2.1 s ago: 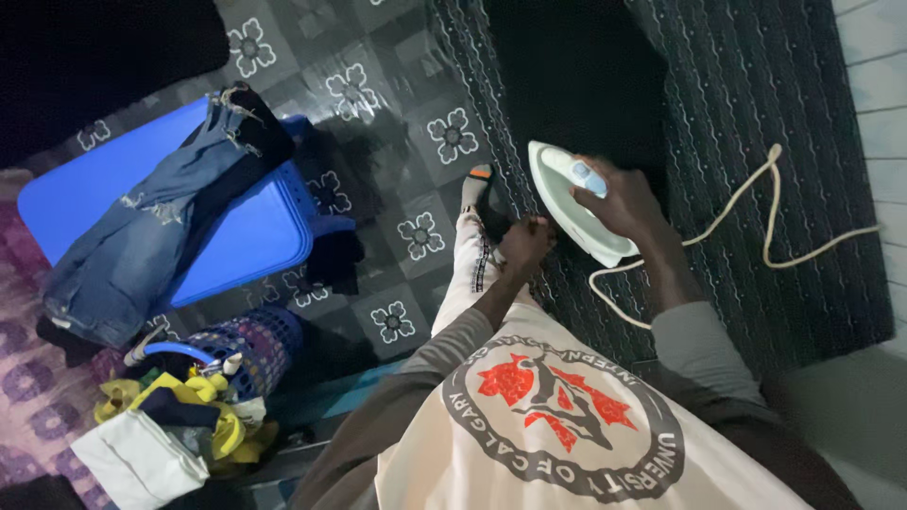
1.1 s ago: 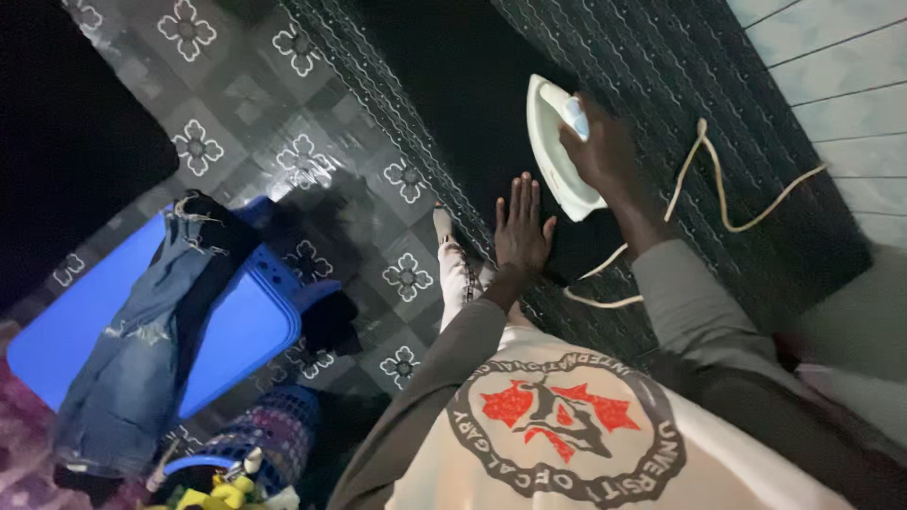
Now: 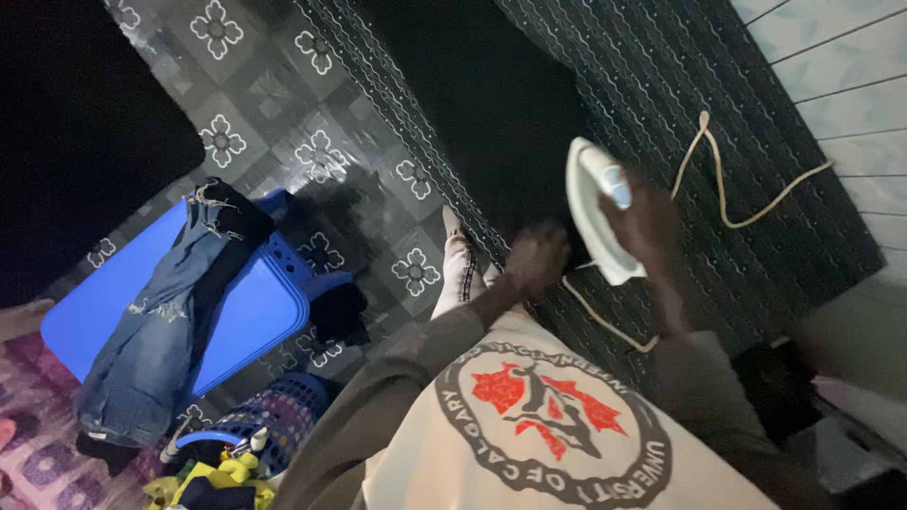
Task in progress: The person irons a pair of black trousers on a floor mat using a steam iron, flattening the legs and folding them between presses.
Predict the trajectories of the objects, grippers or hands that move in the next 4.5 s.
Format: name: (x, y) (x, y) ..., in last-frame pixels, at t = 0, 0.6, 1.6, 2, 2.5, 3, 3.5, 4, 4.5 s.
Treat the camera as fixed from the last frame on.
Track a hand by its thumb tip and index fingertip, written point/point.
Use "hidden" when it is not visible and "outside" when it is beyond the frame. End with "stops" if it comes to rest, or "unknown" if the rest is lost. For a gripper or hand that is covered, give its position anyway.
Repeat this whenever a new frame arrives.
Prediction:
white steam iron: (601, 208) (604, 180) (550, 216) (574, 186) (572, 182) (614, 75) (490, 68) (449, 50) (502, 116)
black trousers: (489, 106) (500, 118) (504, 105) (487, 108) (468, 102) (463, 94) (459, 123) (468, 122) (459, 25)
left hand: (564, 252)/(559, 241) (562, 263)/(567, 241) (508, 203)/(502, 205) (501, 207)/(492, 206) (540, 219)/(531, 205) (535, 243)/(530, 223) (492, 205)/(491, 199) (509, 212)/(506, 197) (505, 210)/(506, 198)
right hand: (603, 201)/(623, 172) (601, 173)/(620, 148) (541, 208)/(547, 170) (574, 172)/(596, 144) (568, 165)/(588, 136) (617, 56)/(645, 6) (479, 44)/outside (440, 34)/outside (498, 112)/(511, 74)

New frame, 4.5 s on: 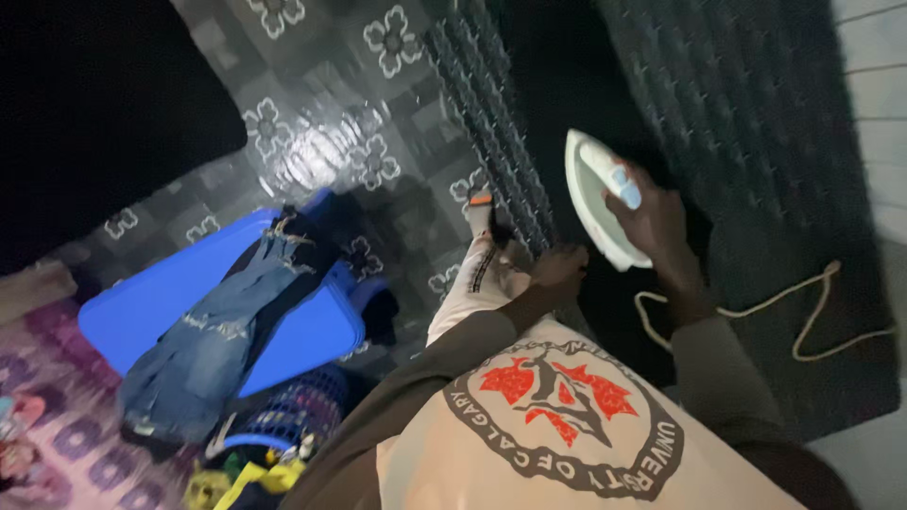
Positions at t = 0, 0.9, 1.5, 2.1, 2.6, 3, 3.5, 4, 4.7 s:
white steam iron: (605, 198) (651, 168) (615, 177) (635, 249) (645, 209) (644, 211) (620, 180) (650, 232) (652, 248)
black trousers: (588, 120) (640, 183) (685, 238) (680, 210) (637, 246) (641, 219) (642, 252) (635, 171) (639, 166)
right hand: (603, 196)/(620, 160) (663, 158)/(691, 135) (626, 159)/(667, 143) (635, 246)/(660, 213) (643, 204)/(661, 166) (645, 203)/(664, 165) (621, 170)/(635, 132) (648, 227)/(670, 189) (649, 242)/(667, 206)

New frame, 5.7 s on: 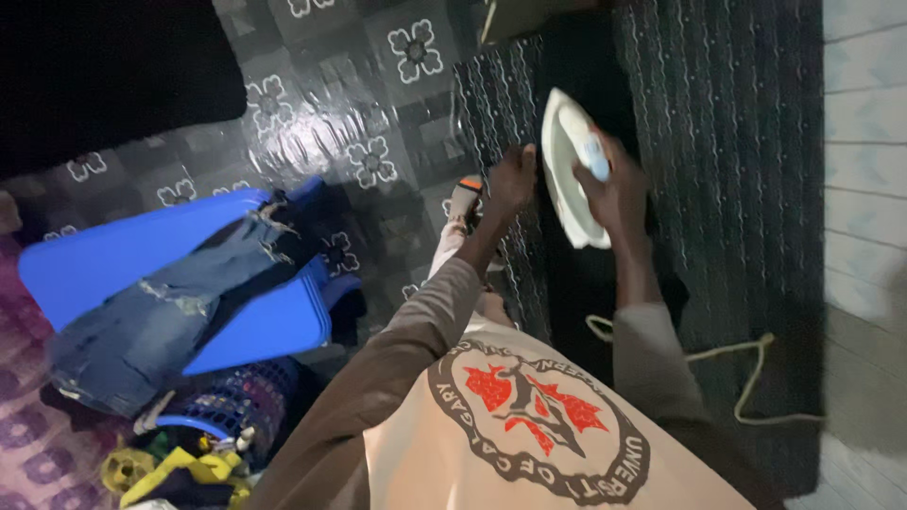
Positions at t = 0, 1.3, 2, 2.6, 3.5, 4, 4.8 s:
white steam iron: (575, 167) (564, 123) (553, 169) (559, 169) (583, 207) (655, 273) (810, 205)
black trousers: (592, 255) (575, 233) (613, 236) (618, 218) (600, 195) (602, 191) (593, 198)
left hand: (532, 147)/(529, 158) (540, 113)/(524, 114) (534, 110)/(520, 112) (548, 119)/(524, 106) (535, 110)/(513, 87) (552, 139)/(551, 118) (573, 268)/(577, 255)
right hand: (574, 167)/(596, 129) (575, 114)/(603, 81) (573, 161)/(600, 152) (564, 174)/(587, 153) (581, 204)/(597, 184) (656, 288)/(679, 269) (816, 223)/(823, 206)

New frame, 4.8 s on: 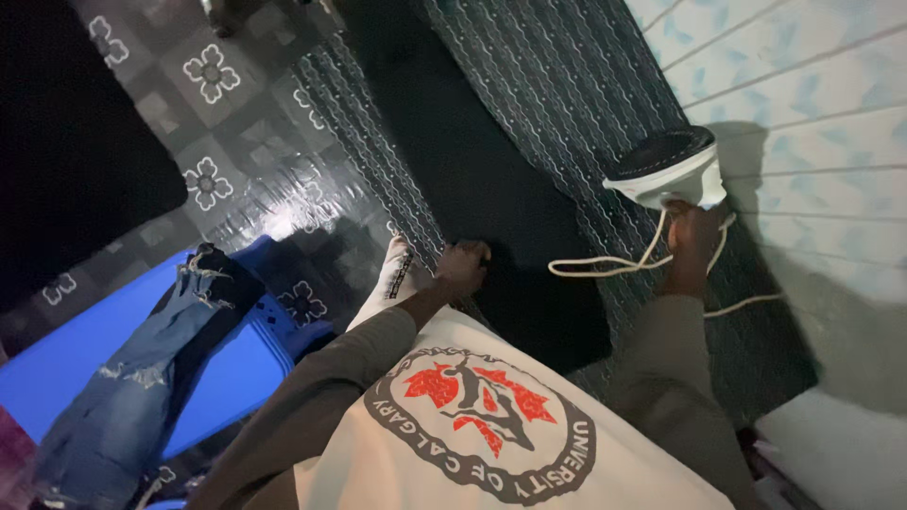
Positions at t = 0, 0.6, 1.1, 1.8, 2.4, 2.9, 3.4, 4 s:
white steam iron: (669, 170) (685, 152) (573, 91) stops
black trousers: (489, 198) (482, 185) (479, 176) (477, 182) (469, 151) (451, 160) (454, 137) (457, 146)
left hand: (483, 269)/(485, 256) (485, 255)/(488, 243) (480, 252)/(480, 238) (474, 242)/(475, 229) (472, 270)/(473, 270) (476, 277)/(479, 289) (486, 258)/(486, 275) (491, 284)/(486, 278)
right hand: (692, 188)/(696, 171) (677, 175)/(706, 166) (558, 258)/(572, 261) (619, 267)/(619, 271) (484, 287)/(510, 256) (471, 290)/(479, 260) (489, 273)/(486, 253) (487, 276)/(482, 248)

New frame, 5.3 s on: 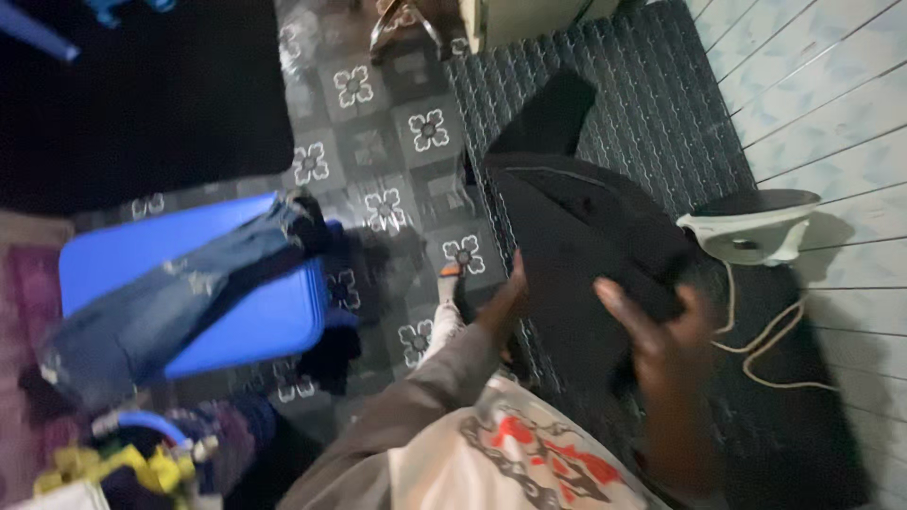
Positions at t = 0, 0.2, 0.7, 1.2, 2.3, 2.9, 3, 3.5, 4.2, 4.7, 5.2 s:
white steam iron: (748, 227) (748, 227) (748, 227) (748, 227) (748, 227) (748, 227) (732, 311) (666, 341) (506, 276) (504, 278) (510, 287)
black trousers: (588, 234) (649, 204) (622, 148) (581, 180) (577, 271) (573, 291) (572, 304) (520, 342) stops
left hand: (554, 240)/(556, 244) (541, 177)/(549, 180) (498, 66)/(477, 55) (501, 120)/(487, 111) (549, 329)/(533, 329) (541, 344)/(530, 339) (534, 339)/(527, 328) (523, 390)/(521, 363) (514, 404)/(518, 388) stops
right hand: (624, 305)/(636, 292) (736, 310)/(738, 277) (697, 370)/(711, 365) (641, 358)/(643, 360) (621, 377)/(629, 378) (701, 330)/(752, 330) (716, 342)/(774, 346) (691, 330)/(715, 312) (515, 255)/(531, 236) (520, 257)/(537, 235) (527, 271)/(544, 248)

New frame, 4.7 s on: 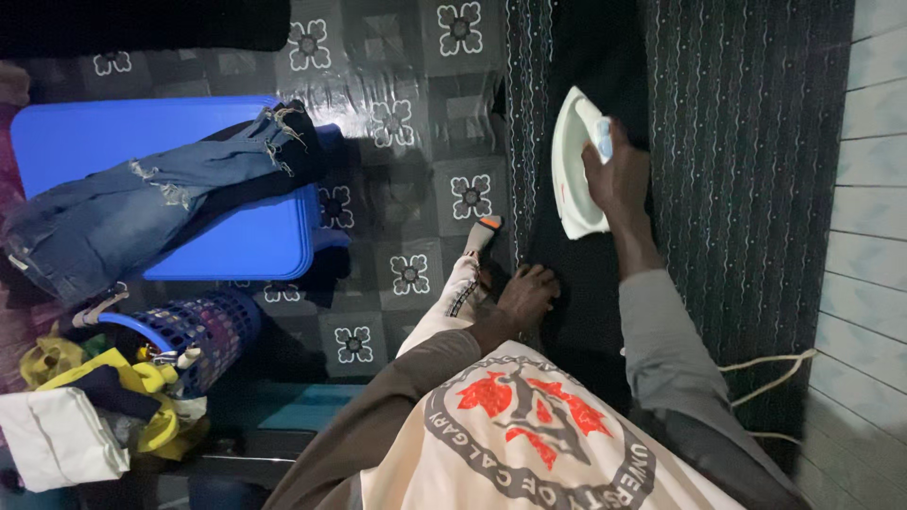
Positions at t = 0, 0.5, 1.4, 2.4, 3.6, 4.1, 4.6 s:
white steam iron: (581, 163) (589, 175) (595, 243) (645, 240) (650, 267) (662, 209) (660, 250)
black trousers: (588, 248) (588, 248) (588, 248) (588, 248) (588, 248) (588, 248) (653, 151)
left hand: (549, 309)/(555, 295) (547, 311)/(552, 296) (538, 307)/(554, 292) (580, 198)/(581, 160) (587, 214)/(588, 178) (586, 219)/(588, 184) (555, 212)/(559, 199)
right hand: (588, 148)/(612, 121) (593, 165)/(619, 138) (590, 237)/(607, 210) (614, 254)/(641, 233) (626, 260)/(655, 240) (640, 206)/(667, 188) (629, 244)/(655, 225)

